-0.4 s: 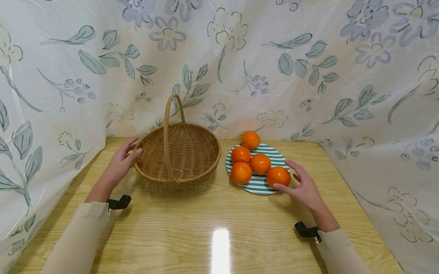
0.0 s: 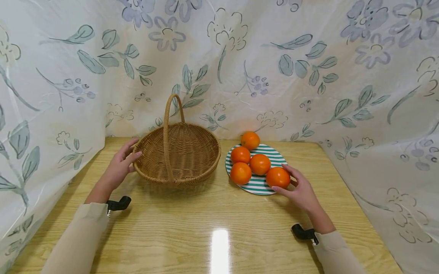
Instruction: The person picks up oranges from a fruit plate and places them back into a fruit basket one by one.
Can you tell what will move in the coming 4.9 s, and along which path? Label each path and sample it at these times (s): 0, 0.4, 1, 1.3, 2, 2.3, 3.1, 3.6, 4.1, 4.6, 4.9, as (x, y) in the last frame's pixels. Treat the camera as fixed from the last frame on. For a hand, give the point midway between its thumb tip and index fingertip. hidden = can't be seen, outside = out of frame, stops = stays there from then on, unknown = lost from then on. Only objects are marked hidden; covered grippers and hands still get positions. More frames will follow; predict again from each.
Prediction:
orange: (278, 178) (278, 178) (278, 178) (278, 178) (276, 175) (272, 171) (251, 155) (237, 144) (225, 137) (214, 130) (206, 125)
right hand: (280, 176) (279, 176) (279, 176) (279, 177) (277, 173) (273, 169) (252, 153) (238, 140) (225, 133) (215, 126) (207, 122)

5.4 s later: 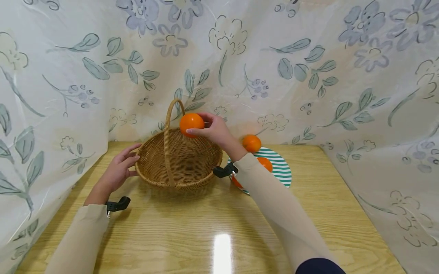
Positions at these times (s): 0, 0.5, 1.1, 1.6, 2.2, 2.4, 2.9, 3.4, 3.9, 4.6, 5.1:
orange: (192, 125) (175, 127) (171, 145) (171, 152) (170, 159) (180, 164) stops
right hand: (192, 123) (178, 126) (171, 141) (169, 151) (169, 156) (172, 153) (176, 147) (208, 136) (247, 143) (268, 160) (264, 163)

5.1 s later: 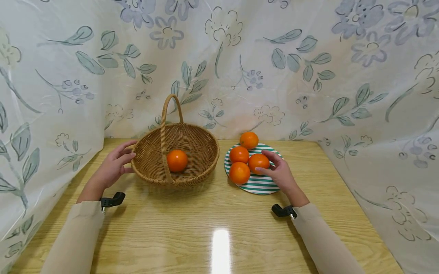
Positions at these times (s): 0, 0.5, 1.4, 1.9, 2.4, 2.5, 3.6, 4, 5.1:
orange: (259, 164) (258, 162) (258, 162) (258, 160) (255, 155) (254, 153) (227, 142) (218, 137) (178, 127)
right hand: (261, 159) (258, 159) (259, 159) (259, 157) (256, 153) (254, 151) (228, 138) (218, 132) (176, 123)

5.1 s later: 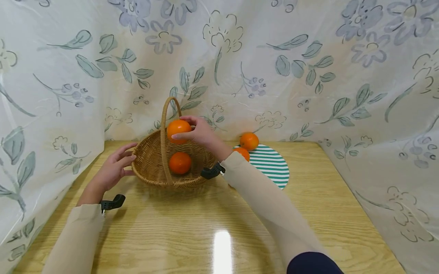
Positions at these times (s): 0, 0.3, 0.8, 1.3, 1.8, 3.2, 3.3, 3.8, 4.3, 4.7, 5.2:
orange: (179, 132) (175, 134) (172, 138) (171, 145) (172, 150) stops
right hand: (177, 127) (171, 129) (168, 135) (168, 141) (170, 147) (217, 140) (224, 143) (245, 163) (243, 172) stops

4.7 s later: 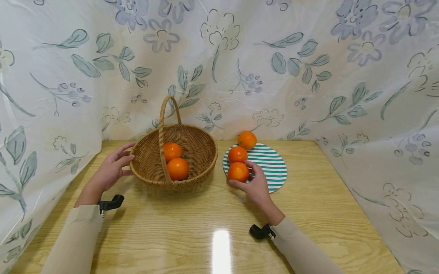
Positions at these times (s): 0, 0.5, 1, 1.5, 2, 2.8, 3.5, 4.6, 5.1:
orange: (238, 173) (238, 172) (238, 172) (236, 170) (229, 160) (209, 146) (191, 146) (188, 147) (184, 140)
right hand: (239, 171) (238, 171) (239, 171) (237, 169) (230, 159) (208, 144) (190, 144) (188, 144) (183, 138)

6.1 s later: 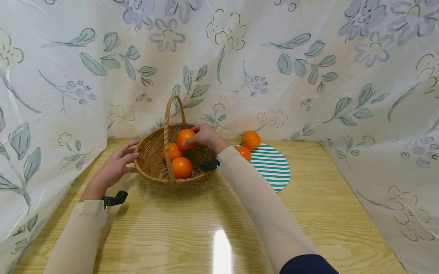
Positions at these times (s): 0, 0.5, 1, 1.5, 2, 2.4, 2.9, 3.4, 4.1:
orange: (186, 139) (187, 148) (192, 155) stops
right hand: (187, 138) (190, 146) (191, 143) (199, 129) (218, 124) (235, 132) (247, 143) (245, 148) (242, 150)

